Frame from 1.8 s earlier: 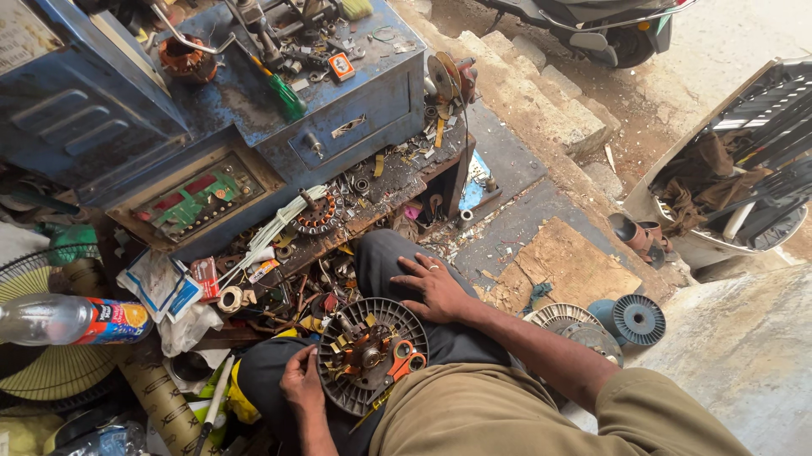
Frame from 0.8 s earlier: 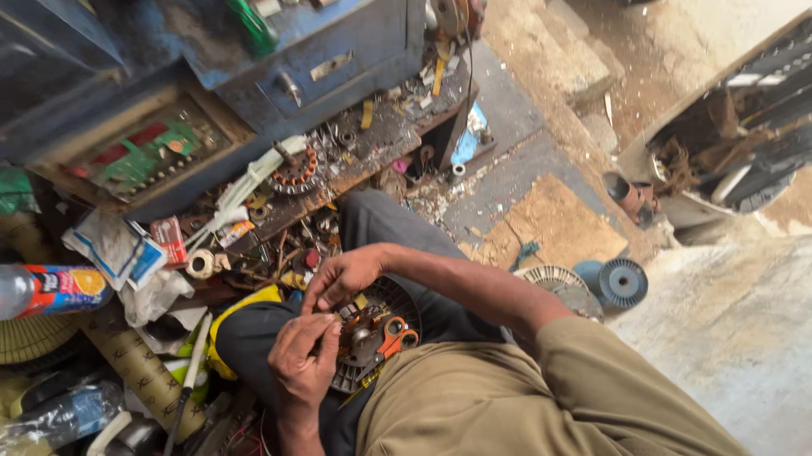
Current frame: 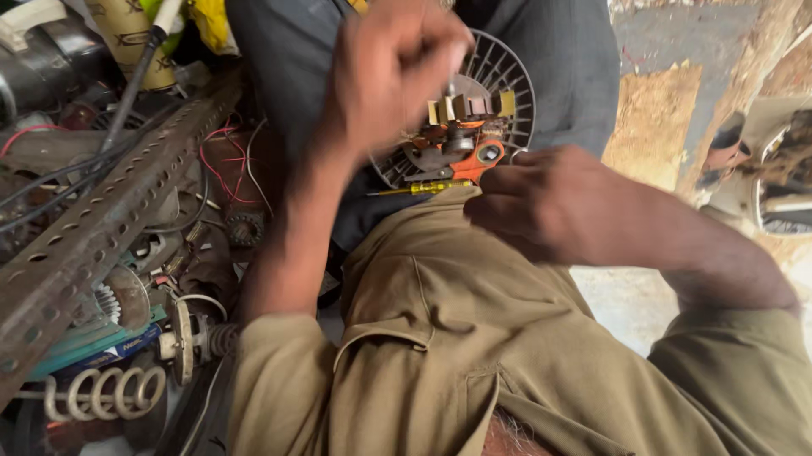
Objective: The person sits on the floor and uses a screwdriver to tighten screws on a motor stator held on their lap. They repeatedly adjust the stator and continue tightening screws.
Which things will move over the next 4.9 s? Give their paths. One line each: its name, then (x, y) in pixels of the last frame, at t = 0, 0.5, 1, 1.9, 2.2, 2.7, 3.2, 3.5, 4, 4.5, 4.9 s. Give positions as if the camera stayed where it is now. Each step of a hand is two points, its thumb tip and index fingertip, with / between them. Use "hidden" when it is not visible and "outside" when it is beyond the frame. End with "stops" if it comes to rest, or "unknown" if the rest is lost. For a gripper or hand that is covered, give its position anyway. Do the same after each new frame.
motor stator with shaft: (457, 114) (437, 104) (435, 119) (467, 107) (448, 111) (452, 104) (465, 116) (466, 94) (479, 102) (467, 102) (460, 122)
left hand: (469, 81)/(464, 72) (509, 37)/(498, 13) (506, 59)/(488, 38) (442, 146)/(441, 132) (524, 51)/(505, 28) (524, 75)/(503, 57) (510, 66)/(482, 46) (485, 130)/(471, 114) (500, 93)/(499, 75) (534, 38)/(522, 26) (515, 62)/(494, 47)
right hand: (515, 206)/(495, 191) (519, 96)/(510, 82) (516, 54)/(513, 39) (488, 79)/(481, 63) (543, 103)/(529, 91) (536, 68)/(526, 53) (523, 20)/(525, 10) (530, 127)/(501, 110) (507, 174)/(490, 160) (533, 147)/(518, 135) (534, 29)/(535, 11)

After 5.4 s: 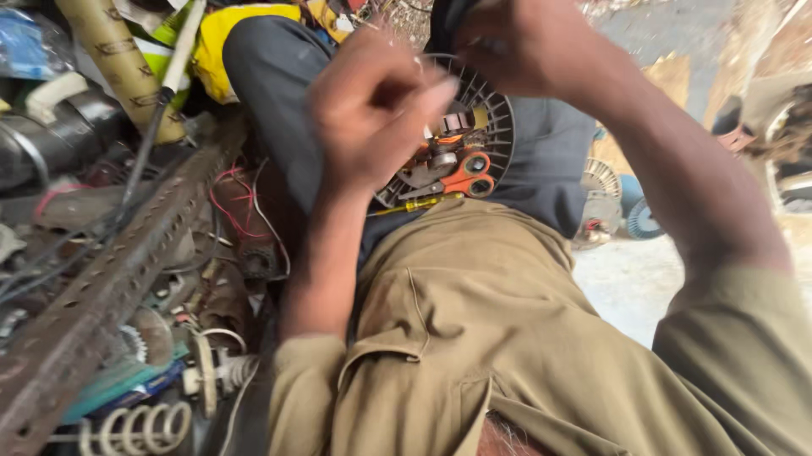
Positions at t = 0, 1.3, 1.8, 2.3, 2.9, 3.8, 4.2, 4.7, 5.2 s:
motor stator with shaft: (448, 129) (418, 122) (415, 123) (440, 130) (436, 125) (434, 131) (434, 128) (420, 127) (432, 126)
left hand: (449, 85)/(430, 87) (484, 61)/(464, 40) (470, 68)/(450, 51) (459, 84)/(430, 75) (480, 80)/(457, 68) (449, 170)/(439, 166) (463, 81)/(456, 73) (484, 65)/(465, 52) (469, 96)/(444, 87)
right hand: (472, 51)/(469, 47) (502, 132)/(484, 121) (496, 89)/(479, 85) (476, 45)/(478, 40) (494, 71)/(485, 64) (477, 140)/(473, 132) (502, 160)/(477, 145) (506, 115)/(487, 103) (493, 83)/(482, 69)

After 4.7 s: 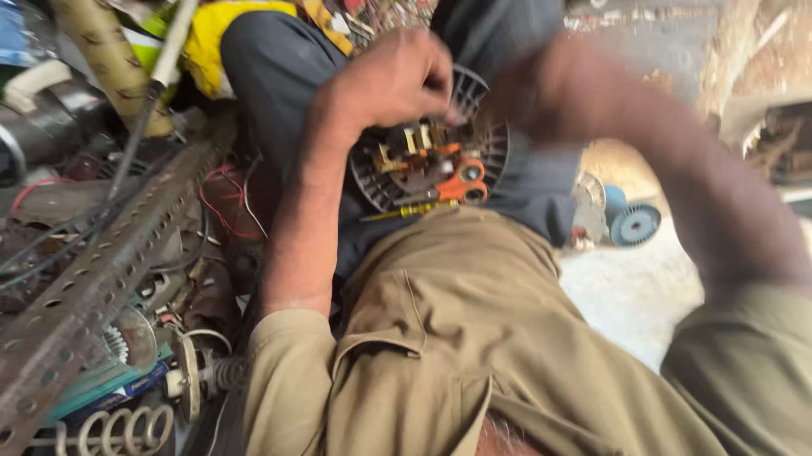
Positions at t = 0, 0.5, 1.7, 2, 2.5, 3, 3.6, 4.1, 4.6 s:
motor stator with shaft: (422, 141) (434, 141) (433, 157) (437, 148) (446, 139) (457, 122) (457, 138) (448, 140) (437, 137)
thin copper wire: hidden hidden hidden hidden hidden hidden (490, 7) (485, 21) (486, 46)
left hand: (486, 83)/(469, 70) (471, 112)/(448, 103) (476, 106)/(447, 97) (468, 113)/(452, 104) (457, 105)/(438, 100) (426, 140)/(420, 139) (429, 146)/(419, 144) (444, 172)/(437, 169) (427, 165)/(425, 162)
right hand: (505, 130)/(487, 118) (493, 100)/(483, 86) (514, 77)/(508, 70) (520, 167)/(512, 158) (493, 68)/(486, 64) (462, 88)/(453, 75) (469, 86)/(464, 77) (455, 113)/(447, 111) (468, 160)/(473, 148)

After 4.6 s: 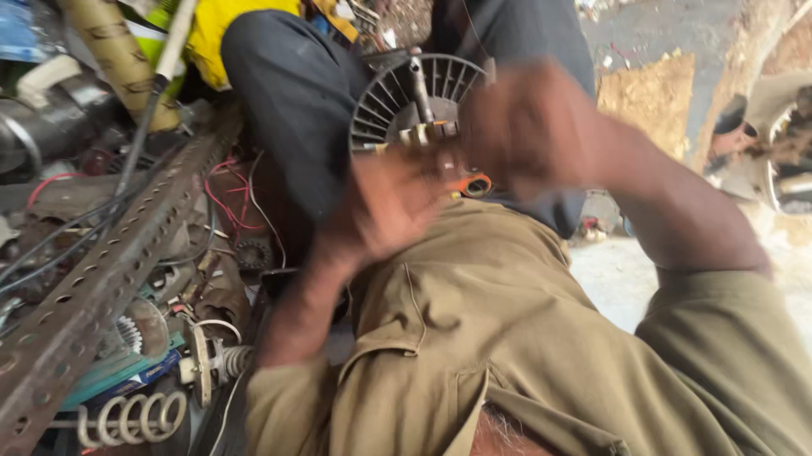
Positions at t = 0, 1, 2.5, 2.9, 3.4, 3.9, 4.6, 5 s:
motor stator with shaft: (428, 130) (438, 142) (444, 146) (421, 134) (440, 127) (430, 128) (421, 135) (430, 138)
thin copper wire: (477, 35) hidden hidden (456, 19) hidden hidden (478, 19) hidden
left hand: (418, 160)/(415, 156) (453, 97)/(439, 86) (437, 117)/(417, 125) (423, 164)/(424, 159) (449, 138)/(446, 125) (440, 86)/(431, 80) (432, 162)/(435, 153) (448, 98)/(439, 91)
right hand: (461, 154)/(466, 141) (508, 163)/(484, 151) (458, 74)/(451, 68) (464, 140)/(454, 132) (477, 163)/(464, 158) (492, 177)/(478, 168) (466, 143)/(449, 136) (488, 168)/(480, 164)

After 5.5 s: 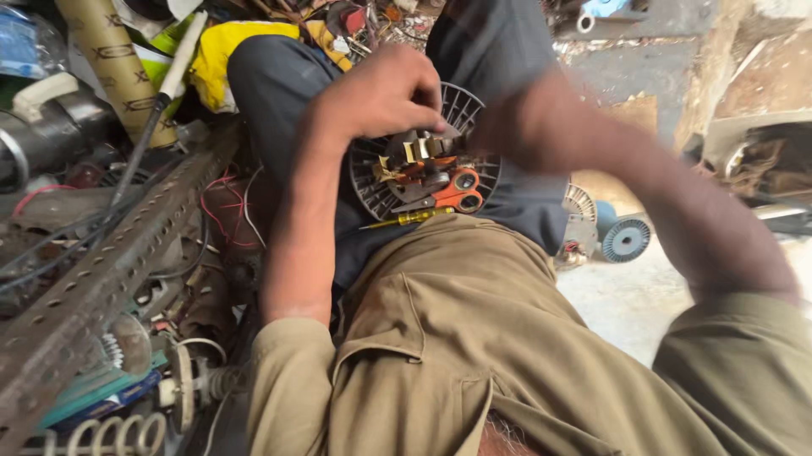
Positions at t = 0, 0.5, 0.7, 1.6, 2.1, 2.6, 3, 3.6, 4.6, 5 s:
motor stator with shaft: (421, 152) (428, 150) (441, 144) (429, 157) (450, 151) (446, 148) (449, 156) (452, 147) (427, 153) (444, 153)
left hand: (469, 101)/(457, 90) (467, 107)/(450, 97) (428, 113)/(439, 109) (445, 112)/(432, 107) (421, 136)/(405, 149) (427, 176)/(417, 176) (429, 130)/(445, 133) (447, 172)/(441, 163) (470, 109)/(455, 95) (449, 114)/(424, 113)
right hand: (485, 150)/(480, 147) (483, 113)/(475, 103) (483, 193)/(473, 184) (454, 82)/(449, 72) (453, 88)/(450, 78) (449, 121)/(444, 114) (488, 184)/(480, 178) (476, 195)/(469, 183) (503, 174)/(488, 166) (468, 87)/(468, 76)

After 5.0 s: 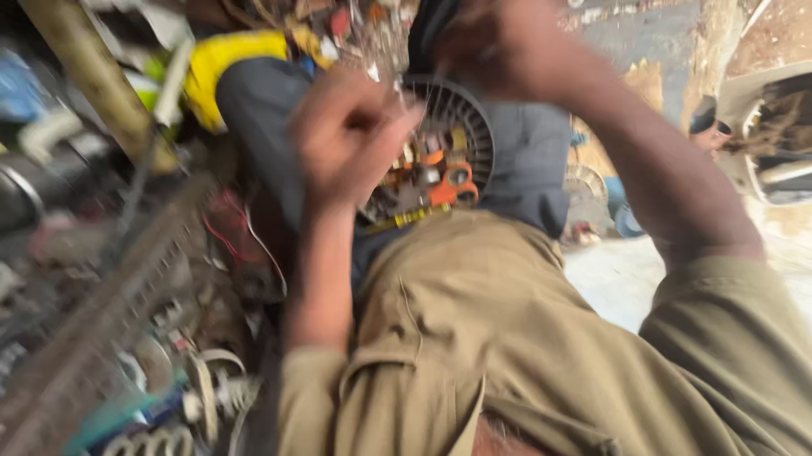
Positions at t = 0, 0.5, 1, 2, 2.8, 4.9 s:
left hand: (429, 109)/(404, 111) (412, 148)/(403, 147) (424, 179)/(418, 180) (436, 131)/(427, 132) (419, 154)/(407, 154) (417, 181)/(410, 177)
right hand: (450, 80)/(449, 68) (443, 85)/(431, 80) (452, 122)/(434, 109) (486, 187)/(468, 177) (441, 95)/(432, 88) unknown

